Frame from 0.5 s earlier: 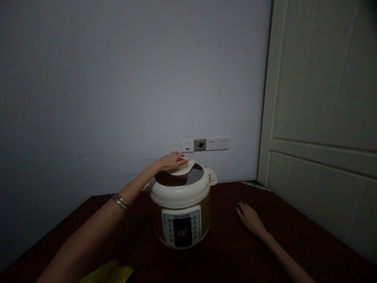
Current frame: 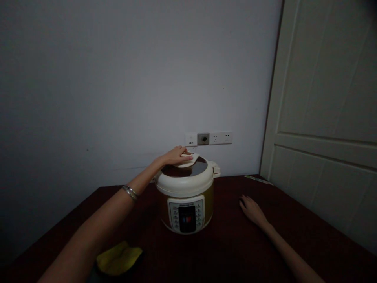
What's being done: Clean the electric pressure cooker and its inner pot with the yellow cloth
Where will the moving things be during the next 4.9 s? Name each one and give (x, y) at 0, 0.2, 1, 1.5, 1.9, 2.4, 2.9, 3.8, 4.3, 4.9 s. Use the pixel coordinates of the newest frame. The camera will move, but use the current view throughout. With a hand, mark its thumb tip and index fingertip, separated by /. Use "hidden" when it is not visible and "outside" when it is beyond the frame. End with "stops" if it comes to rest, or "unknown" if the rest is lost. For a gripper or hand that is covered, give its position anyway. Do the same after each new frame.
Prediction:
left hand: (192, 158)/(188, 156) (192, 157)/(188, 155) (193, 156)/(187, 156) (193, 156)/(187, 156) (195, 155)/(186, 154) (195, 155)/(185, 153) (195, 154)/(184, 152) (195, 154)/(183, 152) (184, 145)/(179, 144) (158, 164)/(157, 175)
right hand: (241, 203)/(240, 198) (241, 203)/(240, 198) (241, 203)/(240, 198) (241, 203)/(240, 198) (241, 203)/(239, 198) (241, 203)/(240, 199) (242, 203)/(240, 198) (235, 176)/(233, 174) (220, 155)/(219, 160) (214, 162)/(218, 171)

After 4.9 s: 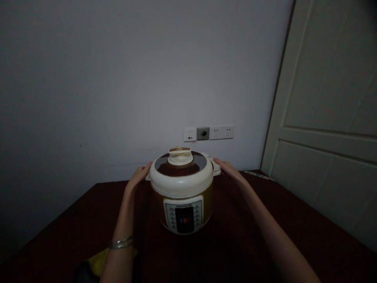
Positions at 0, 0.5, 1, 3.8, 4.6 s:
left hand: (154, 161)/(153, 173) (154, 162)/(155, 174) (153, 162)/(155, 170) (144, 176)/(149, 180) (77, 207)/(74, 216)
right hand: (214, 158)/(218, 169) (214, 161)/(215, 169) (212, 162)/(215, 170) (224, 176)/(223, 180) (111, 230)/(111, 226)

